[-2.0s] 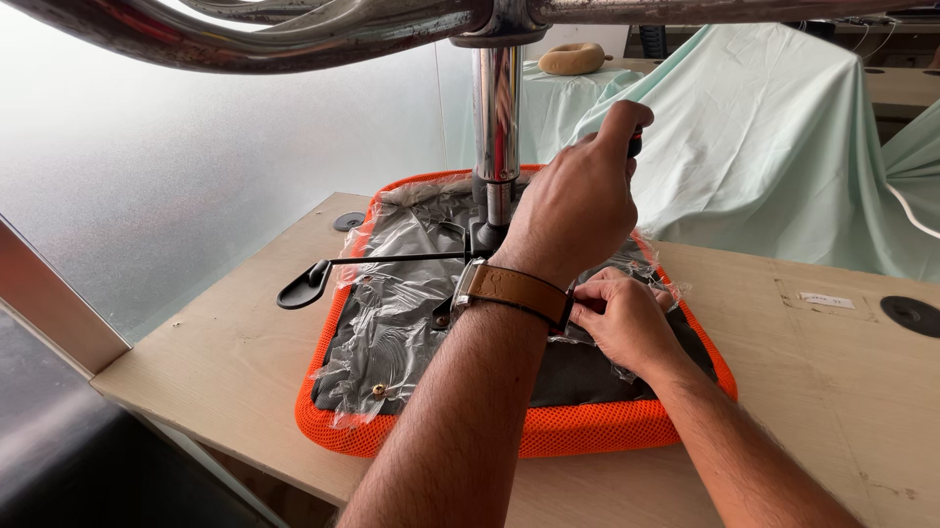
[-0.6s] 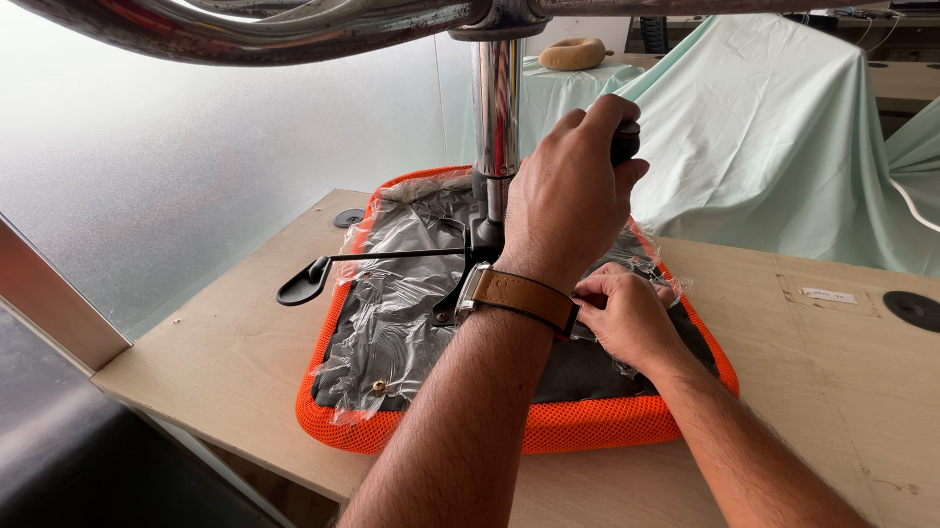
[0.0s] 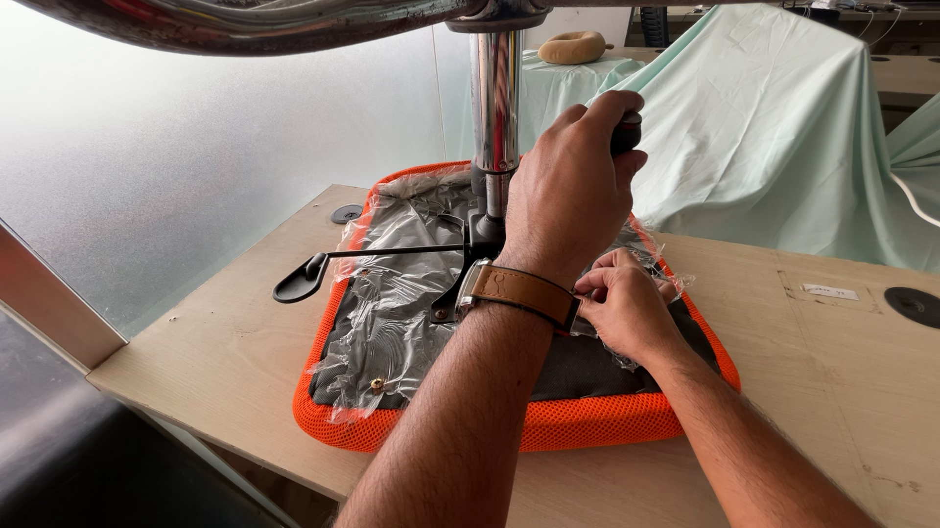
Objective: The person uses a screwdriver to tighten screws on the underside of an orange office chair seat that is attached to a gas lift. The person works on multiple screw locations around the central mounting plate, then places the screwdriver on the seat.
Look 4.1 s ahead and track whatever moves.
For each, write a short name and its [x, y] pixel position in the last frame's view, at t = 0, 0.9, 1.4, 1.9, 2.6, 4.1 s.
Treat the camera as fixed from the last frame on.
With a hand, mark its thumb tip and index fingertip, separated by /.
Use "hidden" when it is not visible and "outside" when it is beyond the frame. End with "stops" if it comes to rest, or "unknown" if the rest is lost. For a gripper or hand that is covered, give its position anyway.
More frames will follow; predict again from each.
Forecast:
left hand: [637, 157]/[632, 108] [638, 156]/[638, 95] [637, 158]/[628, 93] [636, 132]/[635, 90] [640, 160]/[634, 102] [633, 154]/[631, 91]

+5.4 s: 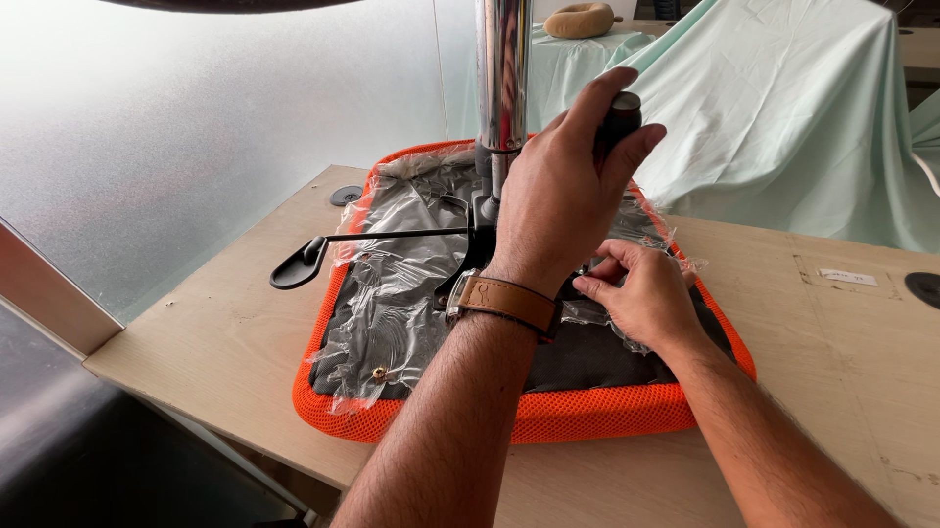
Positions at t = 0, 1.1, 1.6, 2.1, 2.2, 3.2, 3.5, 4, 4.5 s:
black and red screwdriver: [615, 129] [478, 200] [483, 200] [489, 200] [489, 199] [308, 238] [303, 240] [313, 239] [319, 235]
small metal screw: [579, 273] [580, 277] [557, 315] [564, 316] [564, 317] [562, 328] [562, 331] hidden hidden
left hand: [660, 136]/[626, 73] [512, 185]/[480, 140] [519, 190]/[487, 142] [526, 187]/[493, 136] [525, 188]/[492, 137] [333, 198]/[294, 159] [327, 198]/[290, 161] [342, 198]/[304, 160] [351, 199]/[314, 158]
right hand: [576, 283]/[586, 261] [580, 280]/[579, 265] [559, 315]/[567, 307] [553, 333]/[556, 321] [551, 330]/[552, 319] [549, 327]/[541, 313] [538, 345]/[538, 313] [550, 348]/[543, 324] [647, 357]/[600, 344]

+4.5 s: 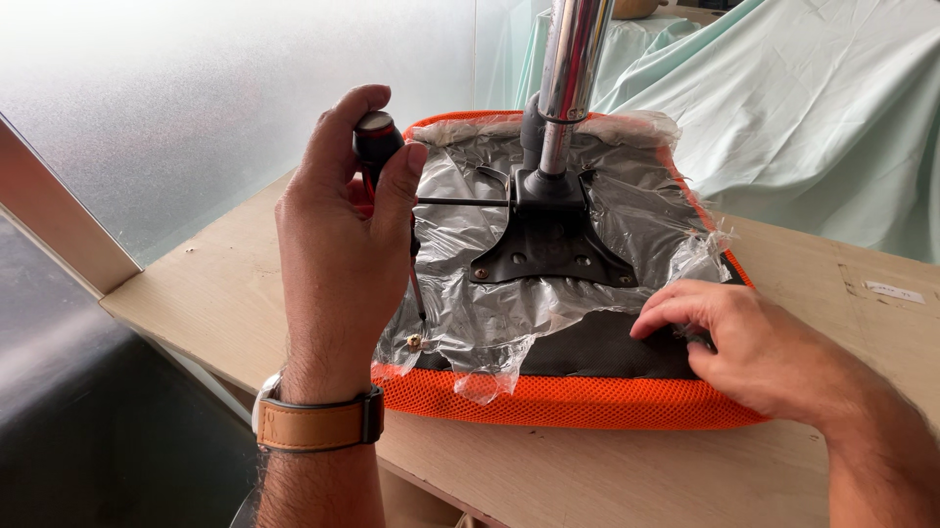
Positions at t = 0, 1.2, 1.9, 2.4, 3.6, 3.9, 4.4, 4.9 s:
black and red screwdriver: [382, 183] [394, 177] [460, 131] [650, 106] [741, 88] [744, 82] [732, 79] [706, 85]
left hand: [424, 146]/[385, 96] [440, 149]/[400, 92] [511, 119]/[477, 63] [703, 93]/[666, 52] [767, 97]/[767, 30] [742, 91]/[779, 19] [728, 102]/[739, 30] [714, 99]/[711, 12]
right hand: [693, 352]/[642, 335] [631, 268]/[633, 257] [629, 277]/[636, 268] [626, 281]/[630, 256] [631, 279]/[634, 270] [628, 279]/[633, 270] [631, 280]/[632, 267] [624, 285]/[626, 268]

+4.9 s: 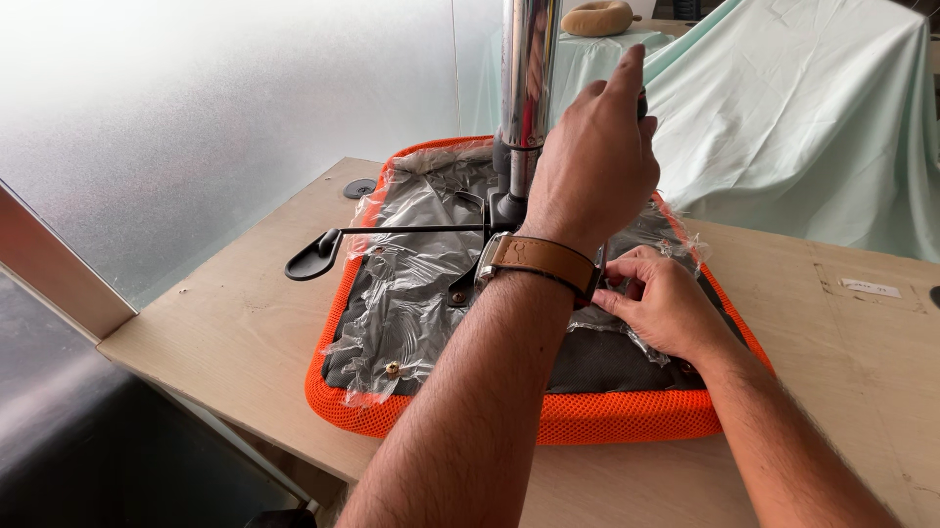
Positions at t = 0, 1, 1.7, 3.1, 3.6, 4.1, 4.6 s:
black and red screwdriver: [640, 109] hidden [632, 115] [606, 261] [610, 253] [611, 259] [612, 266]
left hand: [650, 121]/[636, 44] [655, 109]/[631, 90] [656, 109]/[658, 67] [686, 113]/[677, 51] [680, 100]/[699, 34] [692, 112]/[702, 78] [695, 103]/[712, 26]

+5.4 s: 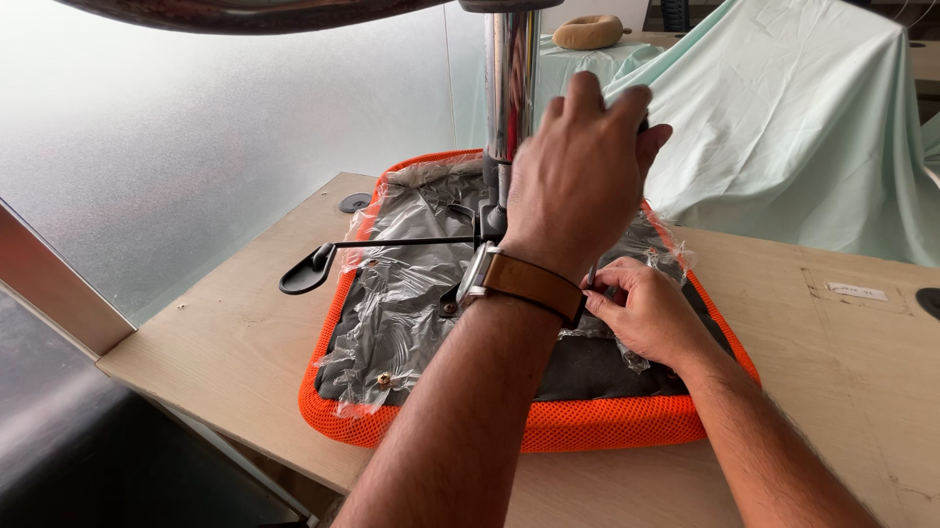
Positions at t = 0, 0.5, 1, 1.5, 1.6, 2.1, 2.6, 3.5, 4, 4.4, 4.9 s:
black and red screwdriver: [640, 129] [636, 134] [648, 142] [598, 270] [628, 139] [638, 137] [631, 133] [600, 273] [646, 140] stops
left hand: [665, 130]/[643, 103] [688, 138]/[620, 103] [651, 164]/[676, 90] [657, 138]/[685, 70] [643, 152]/[641, 107] [659, 144]/[648, 102] [654, 136]/[613, 108] [680, 133]/[692, 88] [668, 144]/[673, 81] [659, 152]/[659, 98] [668, 154]/[641, 121]

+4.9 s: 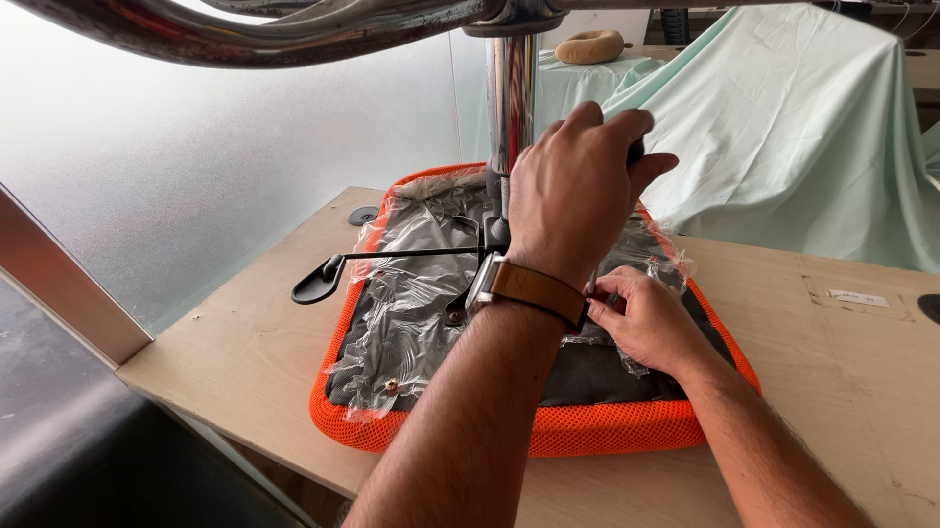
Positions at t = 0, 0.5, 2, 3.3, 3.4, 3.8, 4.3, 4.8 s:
black and red screwdriver: [634, 151] [615, 150] [633, 215] [622, 155] [636, 146] [623, 163] [596, 272] [638, 139]
left hand: [659, 165]/[632, 133] [657, 157]/[612, 137] [663, 155]/[677, 123] [654, 150]/[607, 144] [668, 145]/[632, 116] [663, 166]/[642, 121] [649, 156]/[614, 133] [648, 156]/[613, 141]

